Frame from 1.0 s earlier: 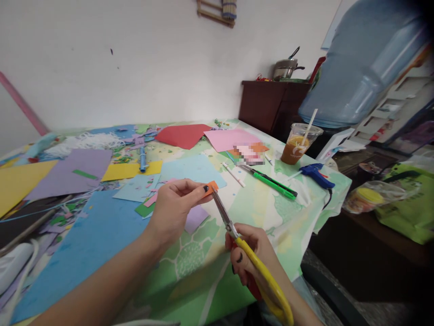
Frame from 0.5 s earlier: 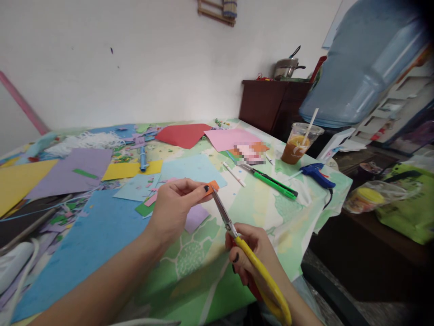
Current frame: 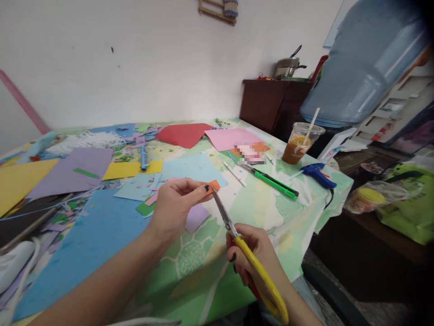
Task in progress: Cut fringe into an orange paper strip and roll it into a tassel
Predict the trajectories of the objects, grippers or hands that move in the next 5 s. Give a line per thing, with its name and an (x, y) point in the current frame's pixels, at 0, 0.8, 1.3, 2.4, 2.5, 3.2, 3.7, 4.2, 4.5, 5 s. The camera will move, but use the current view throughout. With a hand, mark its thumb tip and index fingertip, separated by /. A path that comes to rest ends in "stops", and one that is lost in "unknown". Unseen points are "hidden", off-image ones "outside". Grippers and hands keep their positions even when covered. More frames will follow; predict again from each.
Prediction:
right hand: (219, 252)/(231, 252) (222, 251)/(230, 251) (217, 253)/(230, 252) (225, 251)/(229, 251) (225, 251)/(229, 251) (220, 254)/(229, 253) (218, 254)/(230, 254) (222, 246)/(230, 252) (225, 250)/(229, 250) (228, 249)/(229, 252)

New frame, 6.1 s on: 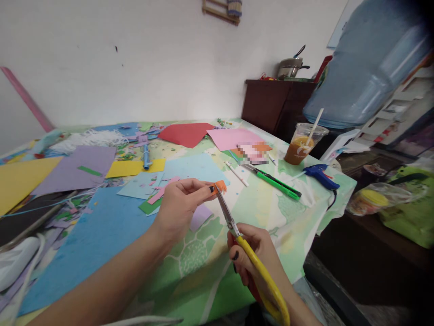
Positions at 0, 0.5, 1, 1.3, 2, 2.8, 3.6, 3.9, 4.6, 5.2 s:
right hand: (221, 252)/(232, 253) (228, 248)/(229, 249) (222, 246)/(231, 252) (227, 249)/(230, 250) (222, 252)/(230, 253) (227, 252)/(231, 252) (226, 251)/(229, 251) (225, 250)/(229, 251) (219, 253)/(231, 254) (230, 251)/(231, 251)

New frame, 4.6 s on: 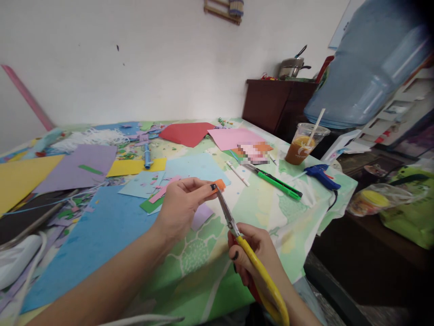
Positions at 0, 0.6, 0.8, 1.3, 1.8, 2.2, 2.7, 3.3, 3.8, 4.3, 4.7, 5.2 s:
right hand: (221, 252)/(233, 253) (232, 250)/(232, 250) (232, 249)/(233, 250) (223, 246)/(232, 253) (226, 250)/(231, 249) (228, 248)/(231, 251) (220, 250)/(232, 252) (225, 250)/(231, 252) (224, 244)/(232, 251) (231, 248)/(233, 249) (224, 248)/(233, 253) (227, 253)/(231, 250)

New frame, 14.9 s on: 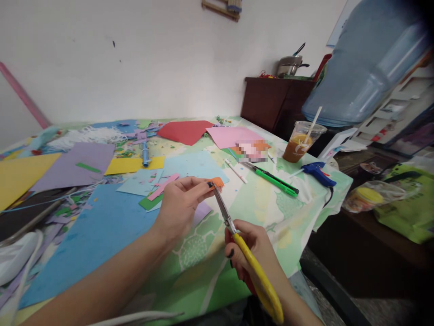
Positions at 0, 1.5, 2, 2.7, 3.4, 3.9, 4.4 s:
orange paper strip: (217, 183) (217, 183) (216, 184) (216, 184) (216, 184) (216, 184) (203, 184)
left hand: (214, 180)/(214, 188) (213, 181)/(211, 189) (212, 181)/(209, 190) (211, 181)/(209, 192) (213, 181)/(209, 191) (212, 181)/(209, 192) (198, 181)/(194, 195)
right hand: (218, 245)/(229, 248) (217, 248)/(229, 248) (224, 249)/(229, 247) (223, 248)/(229, 247) (222, 249)/(228, 248) (223, 250)/(230, 248) (225, 253)/(228, 250)

